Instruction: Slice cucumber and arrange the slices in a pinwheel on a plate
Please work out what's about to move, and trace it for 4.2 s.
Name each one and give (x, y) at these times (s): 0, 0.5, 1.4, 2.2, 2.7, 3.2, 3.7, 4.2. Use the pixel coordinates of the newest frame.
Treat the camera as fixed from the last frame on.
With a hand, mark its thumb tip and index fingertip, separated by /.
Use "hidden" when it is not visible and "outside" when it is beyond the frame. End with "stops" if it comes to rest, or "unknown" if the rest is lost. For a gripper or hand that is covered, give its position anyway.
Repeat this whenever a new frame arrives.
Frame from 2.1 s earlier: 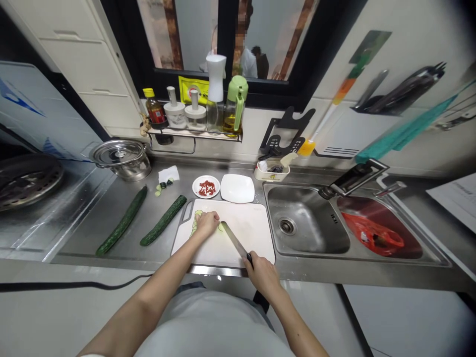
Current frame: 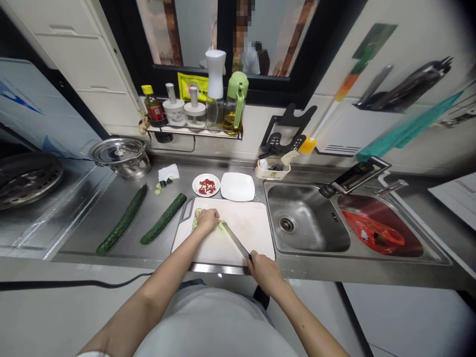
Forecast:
black-handled kitchen knife: (242, 248) (241, 247) (240, 248) (244, 254) (247, 257) (260, 250) (260, 245) (259, 239)
cucumber slice: (221, 225) (221, 225) (220, 226) (222, 225) (223, 224) (224, 225) (213, 209) (200, 204)
left hand: (218, 219)/(217, 218) (218, 219)/(218, 218) (218, 220)/(217, 218) (218, 220)/(219, 219) (220, 222)/(219, 220) (218, 221)/(221, 222) (210, 206)/(212, 207) (197, 201)/(199, 203)
right hand: (249, 258)/(251, 261) (249, 259)/(251, 262) (248, 257)/(249, 260) (251, 262)/(253, 265) (254, 264)/(256, 267) (260, 251)/(262, 255) (261, 249)/(263, 252) (262, 246)/(263, 250)

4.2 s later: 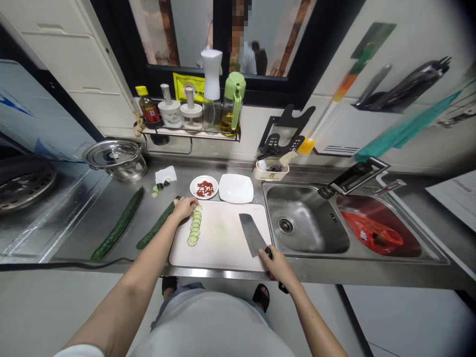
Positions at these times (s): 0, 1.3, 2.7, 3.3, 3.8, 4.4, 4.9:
black-handled kitchen knife: (258, 245) (254, 232) (262, 242) stops
white square plate: (236, 188) (236, 188) (238, 188) (240, 208) (229, 231) (223, 235) (223, 235)
left hand: (195, 204)/(197, 205) (189, 205)/(195, 203) (228, 198)/(225, 196) (222, 219)/(219, 219) (211, 247)/(206, 245) (206, 252)/(201, 250) (206, 252)/(201, 251)
right hand: (262, 249)/(263, 254) (263, 226)/(267, 227) (252, 189)/(252, 193) (257, 214)/(260, 221) unknown

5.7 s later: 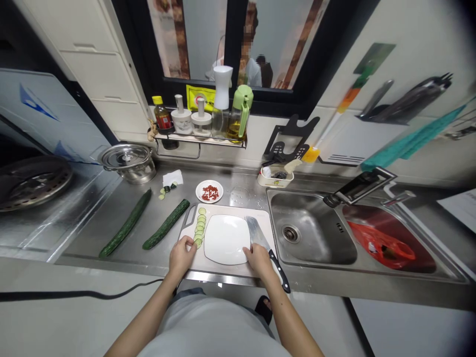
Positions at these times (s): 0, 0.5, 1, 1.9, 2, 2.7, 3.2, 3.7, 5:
cucumber slice: (195, 243) (212, 234) (224, 234) (224, 226) (224, 226) (228, 228) (227, 225) stops
left hand: (194, 244)/(193, 244) (211, 234)/(206, 233) (224, 232)/(219, 229) (226, 228)/(222, 217) (227, 227)/(222, 217) (227, 224)/(226, 213) (224, 222)/(228, 213) (225, 221)/(228, 217) (226, 221)/(228, 217)
right hand: (246, 247)/(249, 251) (242, 232)/(239, 233) (227, 231)/(225, 233) (229, 231)/(227, 233) (229, 231)/(227, 233) (231, 228)/(229, 231) (232, 225)/(230, 228) (231, 225)/(230, 224) (231, 225)/(229, 219)

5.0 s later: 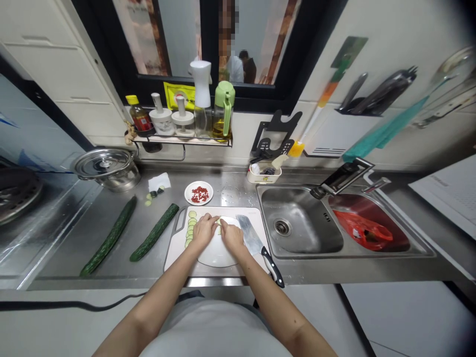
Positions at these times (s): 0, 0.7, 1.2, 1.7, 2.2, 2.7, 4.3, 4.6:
cucumber slice: (188, 243) (188, 243) (188, 243) (188, 243) (188, 243) (191, 245) (212, 220) (207, 216)
left hand: (217, 222)/(219, 218) (216, 222)/(218, 217) (215, 223)/(217, 219) (207, 221)/(208, 217) (187, 244)/(182, 243) (188, 245)/(186, 246) (210, 217)/(209, 207) unknown
right hand: (222, 226)/(221, 220) (222, 227)/(219, 221) (223, 229)/(220, 226) (226, 229)/(224, 224) (233, 237)/(232, 231) (233, 237)/(232, 231) (216, 219)/(212, 220) (215, 218)/(214, 221)

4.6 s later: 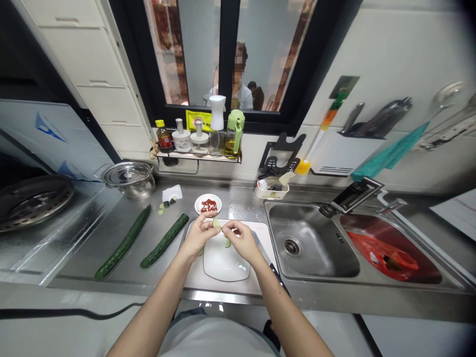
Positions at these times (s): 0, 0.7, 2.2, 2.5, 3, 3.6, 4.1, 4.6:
cucumber slice: (217, 225) (222, 227) (227, 235) (228, 234) (228, 235) (226, 239) stops
right hand: (224, 228)/(223, 231) (228, 226)/(227, 230) (234, 236)/(232, 234) (234, 236)/(234, 233) (235, 235)/(235, 235) (236, 239)/(235, 240) (244, 249)/(241, 250) (247, 252)/(242, 253)

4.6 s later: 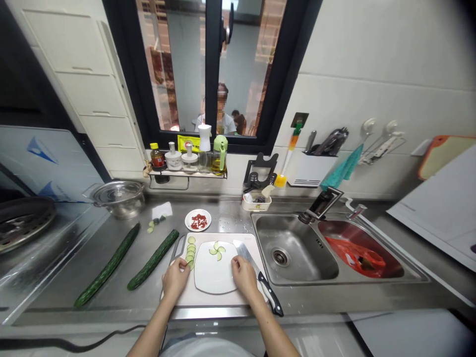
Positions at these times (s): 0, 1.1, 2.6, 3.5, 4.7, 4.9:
cucumber slice: (190, 265) (213, 243) (215, 238) (222, 246) (231, 262) (231, 263)
left hand: (188, 265)/(186, 266) (212, 239)/(215, 240) (218, 240)/(212, 228) (222, 244)/(220, 235) (214, 250)/(216, 244) (213, 255)/(217, 250)
right hand: (236, 261)/(232, 263) (218, 239)/(217, 243) (220, 241)/(219, 246) (226, 247)/(225, 250) (238, 262)/(234, 260) (239, 264)/(234, 263)

